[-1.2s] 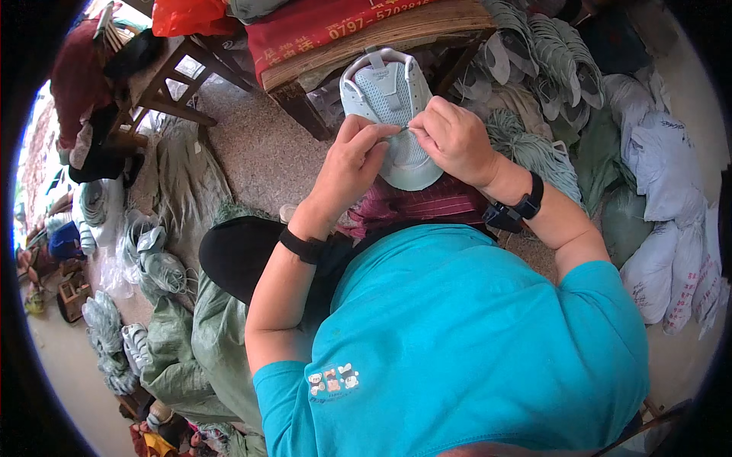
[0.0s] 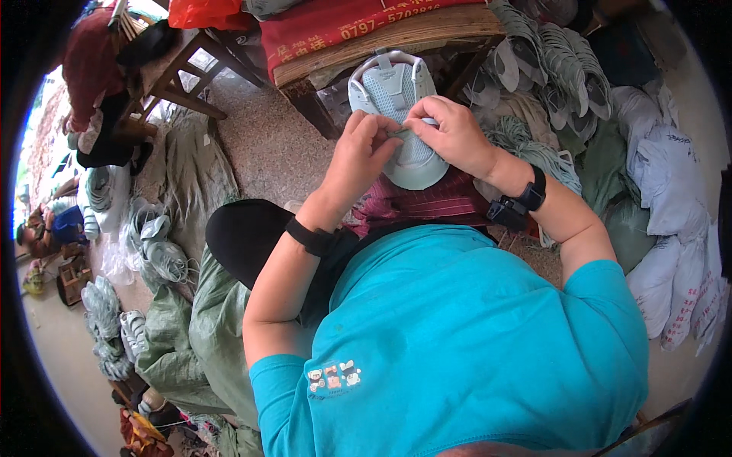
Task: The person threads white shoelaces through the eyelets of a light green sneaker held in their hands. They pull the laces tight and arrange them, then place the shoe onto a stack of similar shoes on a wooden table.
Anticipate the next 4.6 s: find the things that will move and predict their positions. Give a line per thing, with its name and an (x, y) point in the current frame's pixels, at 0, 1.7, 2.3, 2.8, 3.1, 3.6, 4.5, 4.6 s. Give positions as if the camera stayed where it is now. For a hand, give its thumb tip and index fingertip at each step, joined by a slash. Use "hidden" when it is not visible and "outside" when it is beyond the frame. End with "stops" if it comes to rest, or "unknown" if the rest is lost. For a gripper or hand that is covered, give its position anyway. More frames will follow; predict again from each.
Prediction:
pale shoelace: (405, 127) (387, 139) (428, 132) (415, 130) (409, 129) (398, 135) (401, 128) (403, 126)
left hand: (397, 144)/(397, 128) (149, 224)/(151, 222) (373, 143)/(377, 135) (375, 143)/(378, 150) (386, 140)/(389, 158) (384, 137)/(386, 154) (383, 131)/(374, 130) (385, 129)/(376, 129)
right hand: (412, 125)/(414, 120) (482, 136)/(486, 135) (588, 150)/(586, 143) (485, 116)/(481, 117) (429, 129)/(431, 134) (433, 137)/(429, 128) (417, 130)/(418, 113) (416, 128)/(419, 114)

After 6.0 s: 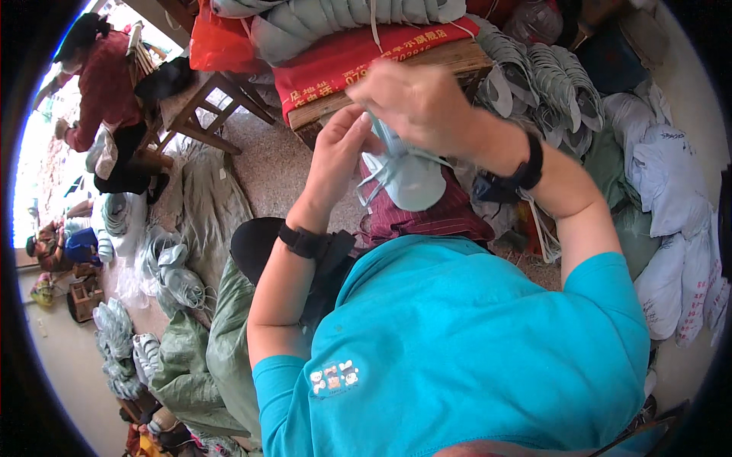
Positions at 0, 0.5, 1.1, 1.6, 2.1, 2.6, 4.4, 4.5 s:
light green sneaker upper: (403, 167) (403, 167) (393, 158) (398, 153) (395, 153) (383, 147) (399, 154) (399, 154)
pale shoelace: (387, 166) (397, 137) (368, 145) (387, 152) (378, 147) (340, 157) (404, 156) (403, 156)
left hand: (367, 118)/(375, 109) (406, 214)/(404, 257) (318, 106)/(345, 138) (315, 103)/(346, 167) (313, 96)/(349, 135) (262, 146)/(270, 154) (375, 165)/(385, 175) (376, 165)/(386, 176)
right hand: (369, 100)/(355, 90) outside (419, 155)/(415, 149) (425, 155)/(429, 152) (418, 160)/(420, 152) (389, 176)/(377, 158) (426, 145)/(429, 153) (426, 143)/(430, 149)

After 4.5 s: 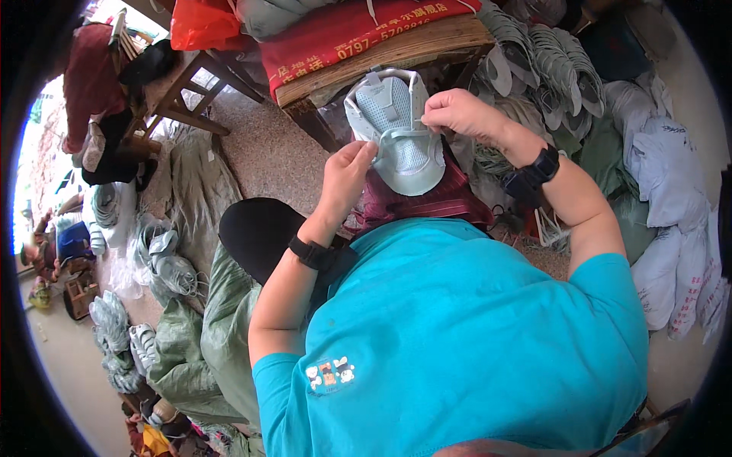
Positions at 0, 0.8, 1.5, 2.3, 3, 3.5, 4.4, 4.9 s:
light green sneaker upper: (396, 131) (401, 134) (401, 133) (394, 161) (401, 127) (398, 129) stops
pale shoelace: (400, 134) (398, 135) (402, 136) (291, 97) (402, 116) (394, 124) stops
left hand: (371, 143)/(381, 154) (373, 140)/(368, 120) (384, 121)/(387, 135) (126, 105)/(175, 109) (385, 154)/(378, 151) (197, 153)/(198, 137) (357, 139)/(354, 133) (357, 122)/(355, 122)
right hand: (425, 121)/(429, 127) (419, 114)/(410, 104) (409, 118)/(416, 115) (331, 108)/(323, 118) outside (603, 10)/(592, 3) (412, 125)/(409, 114) (422, 123)/(419, 114)

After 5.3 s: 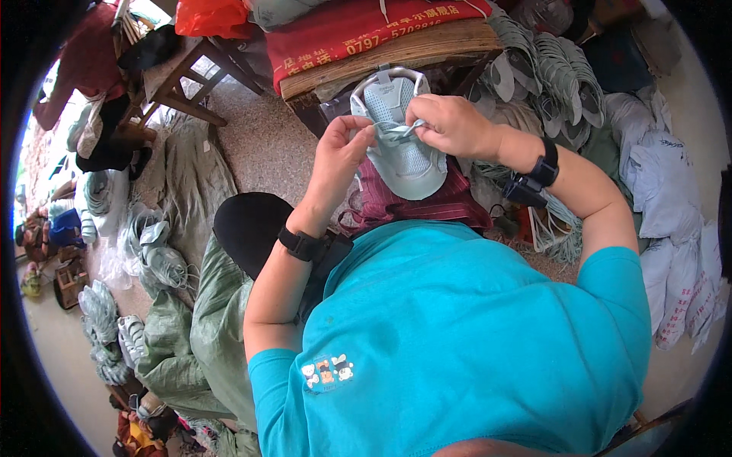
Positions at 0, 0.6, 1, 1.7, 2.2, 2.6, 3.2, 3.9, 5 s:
left hand: (371, 127)/(371, 124) (328, 118)/(332, 107) (358, 129)/(361, 130) (362, 135)/(361, 129) (362, 131)/(359, 120) (380, 117)/(375, 124) (367, 111)/(360, 110) (378, 123)/(371, 116) (361, 136)/(357, 132)
right hand: (421, 132)/(415, 122) (429, 108)/(428, 121) (427, 123)/(445, 137) (433, 121)/(440, 116) (438, 114)/(431, 96) (410, 108)/(421, 108) (411, 106)/(413, 101) (398, 116)/(395, 108) (385, 120)/(379, 110)

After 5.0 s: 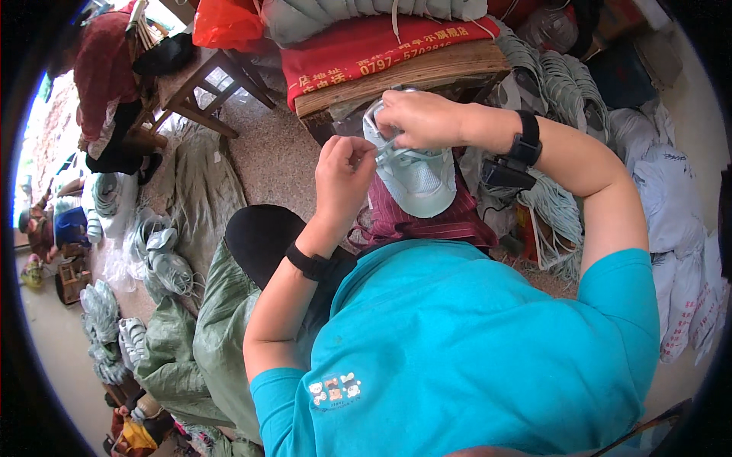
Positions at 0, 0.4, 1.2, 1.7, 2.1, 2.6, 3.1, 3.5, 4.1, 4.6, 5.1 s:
pale shoelace: (398, 154) (400, 138) (402, 146) (403, 149) (408, 149) (413, 141) (421, 135) (407, 152) (406, 141) stops
left hand: (373, 155)/(369, 151) (388, 147)/(383, 142) (399, 144)/(394, 140) (393, 139)/(392, 132) (400, 142)/(397, 136) (385, 170)/(379, 160) (383, 146)/(379, 139) (388, 140)/(381, 126) (287, 141)/(288, 128) (272, 158)/(272, 148) (231, 180)/(235, 174)
right hand: (395, 140)/(390, 131) (330, 87)/(330, 78) (415, 147)/(423, 131) (420, 144)/(423, 134) (417, 145)/(420, 133) (513, 52)/(521, 56) (591, 48)/(598, 51) (419, 163)/(422, 144) (444, 149)/(441, 153) (424, 135)/(425, 129) (439, 117)/(437, 114)

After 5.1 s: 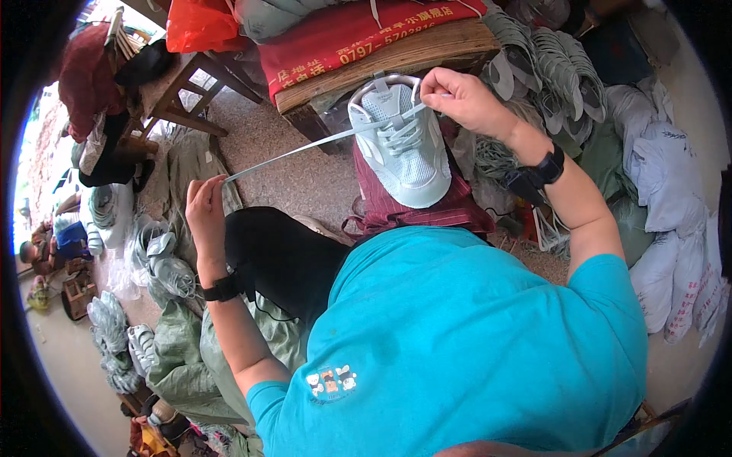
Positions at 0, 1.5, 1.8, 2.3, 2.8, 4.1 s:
pale shoelace: (389, 126) (387, 129) (385, 127) (390, 125) (394, 135) (395, 139)
left hand: (219, 182)/(222, 176) (125, 168)/(123, 163) (168, 153)/(175, 137) (171, 197)/(174, 185) (282, 148)/(278, 125) (351, 130)/(353, 121)
right hand: (426, 101)/(424, 98) (412, 111)/(403, 99) (407, 116)/(397, 106) (503, 58)/(496, 54) (469, 101)/(465, 89) (422, 108)/(408, 96)

